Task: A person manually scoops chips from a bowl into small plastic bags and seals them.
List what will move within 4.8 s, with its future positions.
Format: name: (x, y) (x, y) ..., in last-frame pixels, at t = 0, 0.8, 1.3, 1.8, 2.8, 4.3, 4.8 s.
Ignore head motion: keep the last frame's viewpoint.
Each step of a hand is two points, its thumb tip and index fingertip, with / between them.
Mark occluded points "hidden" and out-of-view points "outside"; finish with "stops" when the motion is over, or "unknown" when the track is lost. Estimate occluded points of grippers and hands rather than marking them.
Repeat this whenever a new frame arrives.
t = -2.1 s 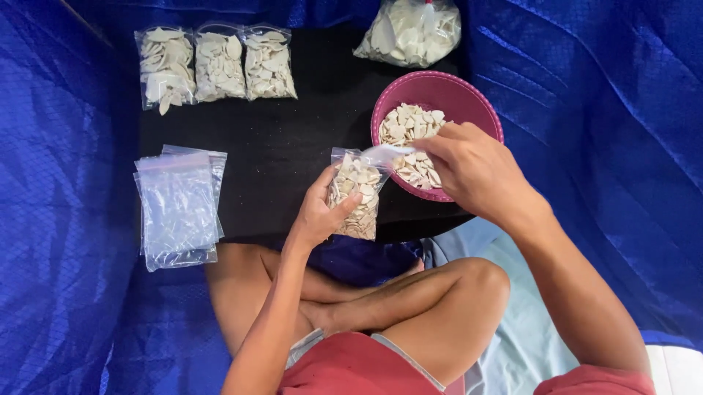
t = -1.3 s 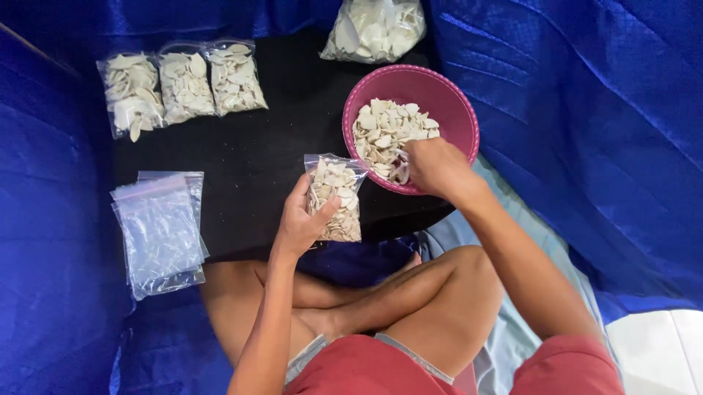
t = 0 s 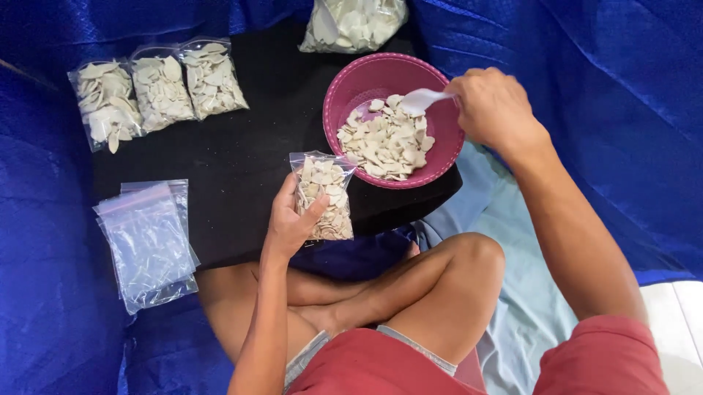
white plastic spoon: (434, 98) (448, 119) (383, 131) (423, 84) hidden (380, 124) (409, 90)
right hand: (463, 106)/(454, 102) (465, 108)/(474, 117) (393, 138)/(382, 134) (445, 92)/(436, 84) (391, 138)/(383, 139) (390, 130)/(381, 126) (431, 96)/(422, 91)

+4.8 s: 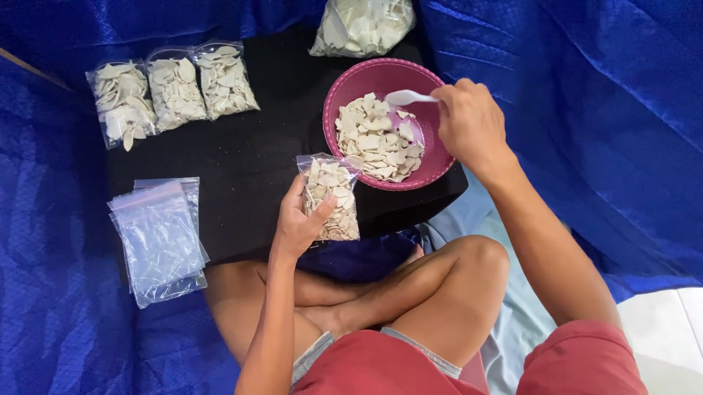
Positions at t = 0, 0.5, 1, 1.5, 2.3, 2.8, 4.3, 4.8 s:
white plastic spoon: (421, 98) (400, 132) (385, 139) (381, 133) (356, 164) (391, 128) (404, 132) (404, 132)
small zip bag of chips: (331, 199) (335, 202) (336, 203) (334, 203) (336, 201) (335, 201) (269, 186) (284, 193)
left hand: (342, 204)/(329, 171) (342, 208)/(333, 177) (344, 211)/(334, 180) (344, 209)/(332, 174) (347, 208)/(333, 172) (345, 206)/(331, 173) (248, 186)/(249, 162) (264, 169)/(244, 158)
right hand: (442, 104)/(434, 99) (416, 133)/(417, 140) (397, 147)/(389, 144) (405, 142)/(397, 138) (387, 161)/(375, 158) (421, 131)/(417, 129) (283, 213)/(284, 165) (286, 210)/(290, 170)

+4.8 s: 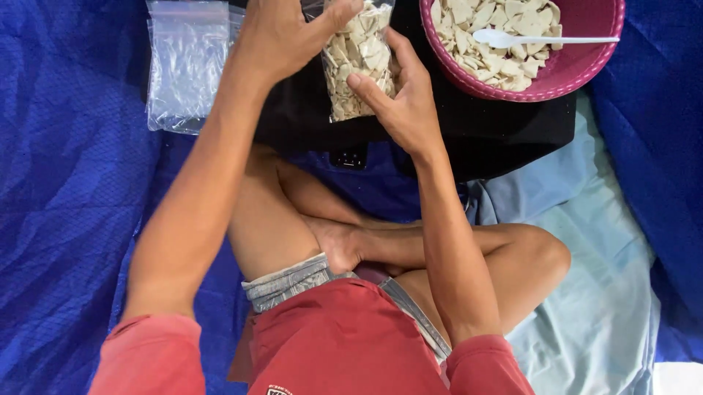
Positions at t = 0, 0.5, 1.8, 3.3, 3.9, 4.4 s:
small zip bag of chips: (358, 57) (365, 67) (341, 40) (309, 16) (326, 37) (265, 5)
left hand: (347, 8)/outside (335, 20)/(321, 13) (345, 34)/(351, 20) (310, 26)/(336, 34) (236, 14)/outside (234, 56)/(201, 16)
right hand: (353, 81)/(376, 29) (354, 83)/(378, 29) (354, 82)/(374, 29) (353, 63)/(372, 32) (359, 53)/(365, 32) (301, 8)/outside

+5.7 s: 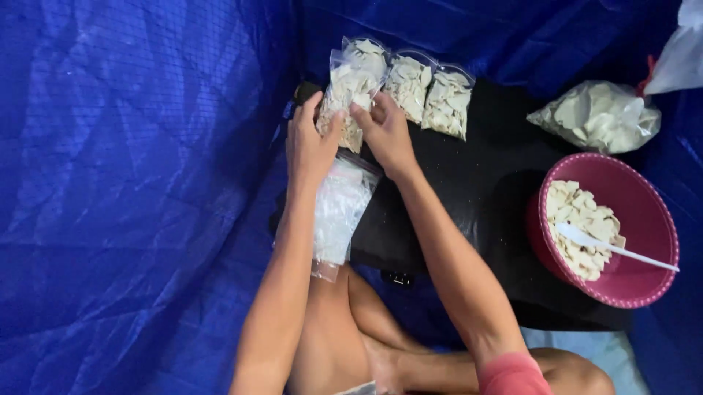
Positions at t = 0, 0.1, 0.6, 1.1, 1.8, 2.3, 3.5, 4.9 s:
small zip bag of chips: (349, 99) (349, 100) (350, 105) (352, 103) (344, 121) stops
stack of empty zip bags: (341, 211) (341, 211) (341, 211) (341, 211) (331, 216) (350, 207) (350, 199) (348, 213)
left hand: (340, 112)/(323, 95) (341, 114)/(320, 94) (339, 118)/(321, 95) (341, 117)/(324, 97) (303, 110)/(313, 99) (332, 178)/(330, 172) (320, 164)/(323, 199) (424, 252)/(423, 259)
right hand: (355, 102)/(366, 96) (353, 105)/(372, 94) (367, 116)/(386, 92) (366, 116)/(386, 89) (349, 201)/(362, 162) (368, 176)/(389, 151) (370, 180)/(376, 177) (439, 239)/(451, 218)

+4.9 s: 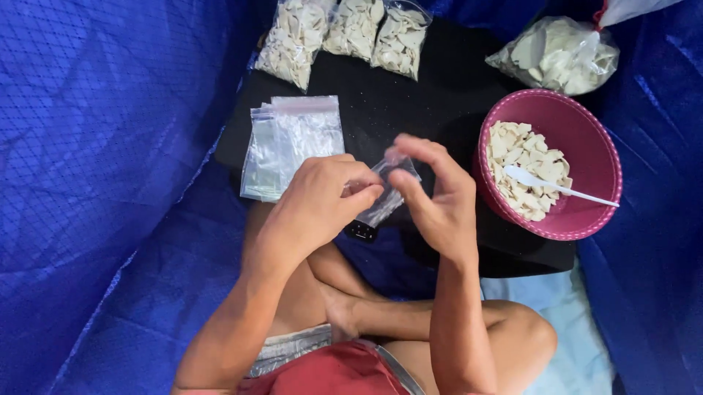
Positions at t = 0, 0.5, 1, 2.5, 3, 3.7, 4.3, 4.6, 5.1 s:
stack of empty zip bags: (293, 145) (293, 145) (293, 145) (293, 145) (293, 145) (293, 145) (293, 145) (302, 158) (309, 154)
empty clear zip bag: (384, 189) (383, 194) (388, 199) (399, 171) (395, 167) stops
empty clear zip bag: hidden hidden hidden (311, 140) (311, 140) (311, 140) (313, 146) (319, 158) (329, 119)
left hand: (376, 185)/(375, 193) (383, 176)/(388, 164) (377, 173)/(388, 165) (306, 192)/(309, 167) (298, 191)/(304, 172) (298, 189)/(299, 189) (301, 167)/(298, 169) (313, 155)/(307, 150) (312, 172)/(299, 111)
right hand: (392, 171)/(403, 148) (428, 164)/(422, 164) (440, 163)/(433, 153) (419, 138)/(434, 106) (326, 186)/(325, 182) (323, 180)/(318, 172) (322, 168)/(319, 163) (324, 148)/(334, 151) (357, 114)/(371, 86)

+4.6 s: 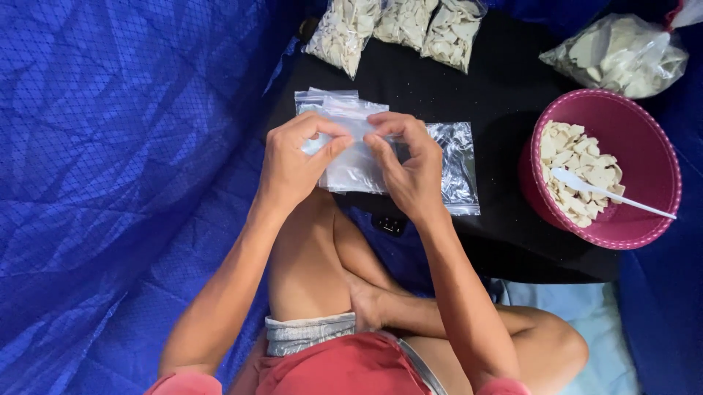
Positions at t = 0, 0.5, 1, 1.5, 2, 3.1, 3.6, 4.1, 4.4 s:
stack of empty zip bags: (343, 143) (346, 140) (335, 128) stops
empty clear zip bag: (356, 145) (370, 104) (377, 182) (375, 189) (378, 197) (395, 186) (397, 187) (399, 174) (466, 100)
left hand: (351, 140)/(346, 136) (346, 159)/(339, 95) (377, 165)/(375, 155) (377, 159)/(386, 156) (378, 162)/(387, 159) (408, 176)/(405, 170) (411, 172)/(411, 161) (396, 171)/(390, 139) (342, 197)/(340, 153)
right hand: (364, 135)/(374, 137) (401, 101)/(419, 72) (404, 186)/(412, 186) (392, 190)/(414, 193) (415, 192)/(443, 132) (417, 176)/(419, 166) (426, 171)/(430, 162) (410, 175)/(408, 162) (489, 104)/(489, 91)

